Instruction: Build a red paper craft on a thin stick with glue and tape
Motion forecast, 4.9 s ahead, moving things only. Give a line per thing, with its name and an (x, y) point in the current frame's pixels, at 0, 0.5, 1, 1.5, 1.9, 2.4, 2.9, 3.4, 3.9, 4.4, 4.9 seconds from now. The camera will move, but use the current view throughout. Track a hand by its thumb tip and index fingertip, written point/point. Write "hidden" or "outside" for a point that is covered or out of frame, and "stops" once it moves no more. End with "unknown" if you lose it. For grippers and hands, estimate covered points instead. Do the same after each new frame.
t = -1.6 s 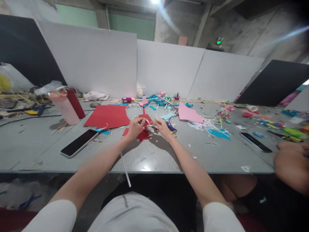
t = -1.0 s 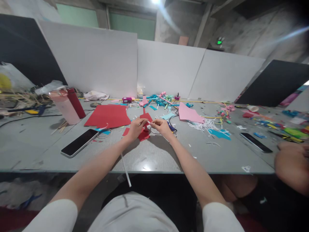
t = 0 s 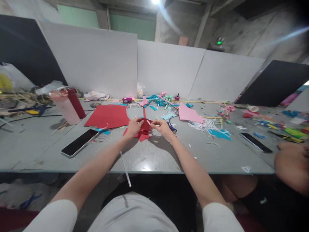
left hand: (143, 121)/(144, 121) (146, 120)/(147, 122) (147, 121)/(148, 123) (147, 121)/(148, 122) (147, 122)/(149, 124) (149, 123)/(149, 125) (150, 123)/(150, 125) (145, 119)/(146, 122) (141, 116)/(143, 120) stops

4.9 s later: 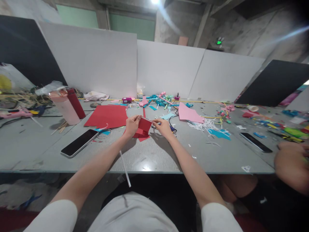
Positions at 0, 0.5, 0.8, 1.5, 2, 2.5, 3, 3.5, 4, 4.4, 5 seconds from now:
left hand: (141, 116)/(142, 120) (141, 116)/(142, 120) (141, 116)/(143, 121) (141, 116)/(142, 120) (142, 116)/(142, 122) (146, 119)/(145, 125) (143, 119)/(144, 119) (147, 126)/(149, 127) (149, 126)/(150, 127) (149, 125)/(150, 128) (149, 122)/(149, 125)

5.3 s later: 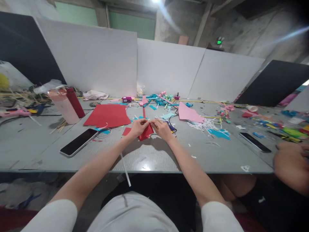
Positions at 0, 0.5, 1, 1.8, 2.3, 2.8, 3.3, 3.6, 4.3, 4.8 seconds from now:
small red paper rectangle: (147, 130) (144, 127) (144, 127) (144, 127) (147, 129) (151, 127) (151, 128) (152, 127) (151, 124) (150, 129)
thin white tape roll: (157, 130) (156, 130) (157, 133) (156, 134) (154, 135) (156, 135) (158, 135) (158, 135) (162, 140) (162, 140)
left hand: (149, 121)/(149, 124) (142, 119)/(143, 122) (143, 120)/(144, 122) (144, 119)/(145, 121) (149, 122)/(148, 123) (149, 123)/(148, 125) (149, 123)/(148, 125) (149, 122)/(148, 124) (147, 121)/(146, 123) (148, 124)/(149, 125)
right hand: (152, 124)/(150, 124) (152, 122)/(151, 124) (154, 121)/(150, 118) (152, 125)/(149, 124) (150, 124)/(150, 127) (155, 119)/(155, 122) (154, 119)/(155, 125) (156, 118)/(159, 125) (157, 117)/(158, 124) (152, 123)/(150, 124)

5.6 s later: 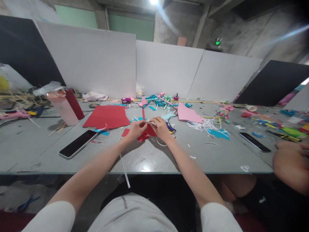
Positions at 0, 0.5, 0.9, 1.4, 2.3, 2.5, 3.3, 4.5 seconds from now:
small red paper rectangle: (150, 130) (151, 134) (150, 133) (149, 131) (149, 131) (149, 131) (149, 124) (148, 123)
left hand: (148, 124)/(149, 125) (149, 126)/(149, 128) (147, 125)/(148, 128) (147, 125)/(148, 128) (147, 127)/(148, 129) (147, 127)/(148, 129) (142, 119)/(143, 121) (141, 118)/(143, 120)
right hand: (150, 124)/(149, 123) (150, 126)/(150, 128) (150, 125)/(149, 126) (149, 125)/(148, 126) (149, 125)/(148, 126) (150, 125)/(148, 126) (162, 118)/(161, 120) (185, 117)/(188, 113)

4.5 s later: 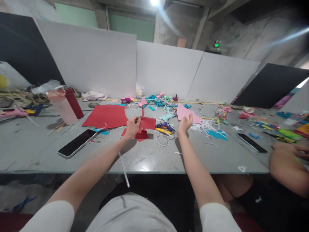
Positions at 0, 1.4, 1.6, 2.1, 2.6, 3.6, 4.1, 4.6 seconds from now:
left hand: (141, 118)/(142, 120) (151, 127)/(150, 121) (150, 125)/(148, 121) (147, 122)/(145, 118) (147, 121)/(146, 118) (147, 121)/(146, 121) stops
right hand: (184, 118)/(187, 113) (149, 129)/(149, 120) (150, 128)/(150, 119) (152, 124)/(153, 117) (153, 122)/(154, 118) stops

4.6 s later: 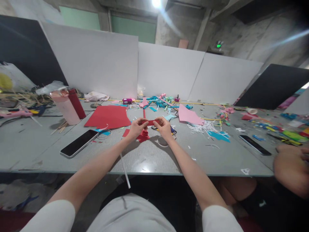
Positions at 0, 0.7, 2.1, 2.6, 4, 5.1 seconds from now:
left hand: (149, 122)/(148, 122) (149, 122)/(148, 123) (153, 126)/(150, 132) (154, 127)/(151, 131) (152, 124)/(150, 130) (145, 124)/(143, 128)
right hand: (154, 122)/(155, 121) (154, 122)/(156, 121) (154, 122)/(155, 124) (157, 120)/(158, 124) (153, 121)/(155, 128) (160, 140)/(157, 138)

